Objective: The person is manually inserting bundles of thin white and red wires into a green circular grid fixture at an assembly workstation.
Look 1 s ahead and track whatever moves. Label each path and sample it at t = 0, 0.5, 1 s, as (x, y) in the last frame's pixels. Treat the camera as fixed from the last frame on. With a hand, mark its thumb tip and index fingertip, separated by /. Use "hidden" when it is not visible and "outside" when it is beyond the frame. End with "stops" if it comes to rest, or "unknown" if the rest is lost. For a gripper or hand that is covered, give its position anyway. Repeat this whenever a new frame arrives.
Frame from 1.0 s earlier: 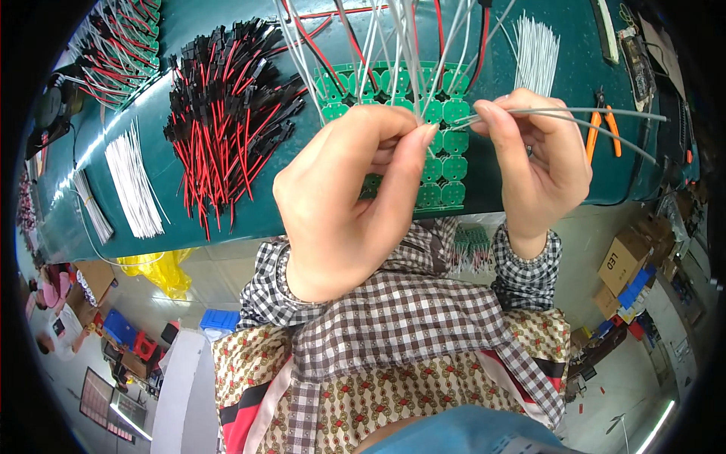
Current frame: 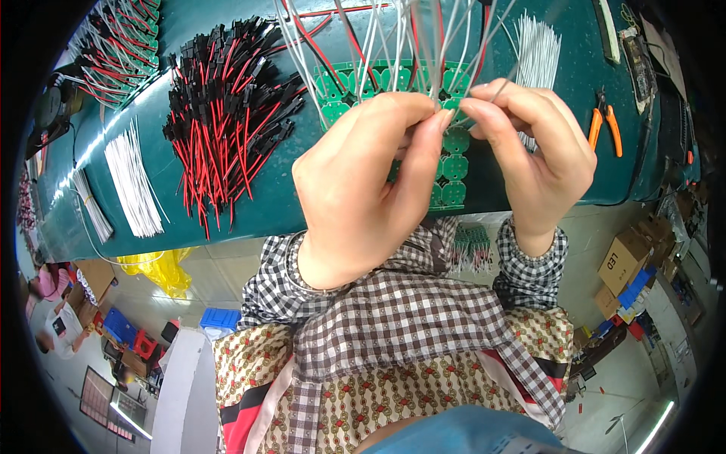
bundle of thin white wires: (429, 57) (421, 58) (445, 40)
single thin white wire: (505, 84) (563, 93) (552, 62)
single thin white wire: (482, 54) (466, 48) hidden
left hand: (424, 119)/(423, 109) (413, 120)/(411, 109) (414, 130)/(410, 118)
right hand: (479, 104)/(487, 90) (504, 106)/(513, 100) (533, 85)/(538, 98)

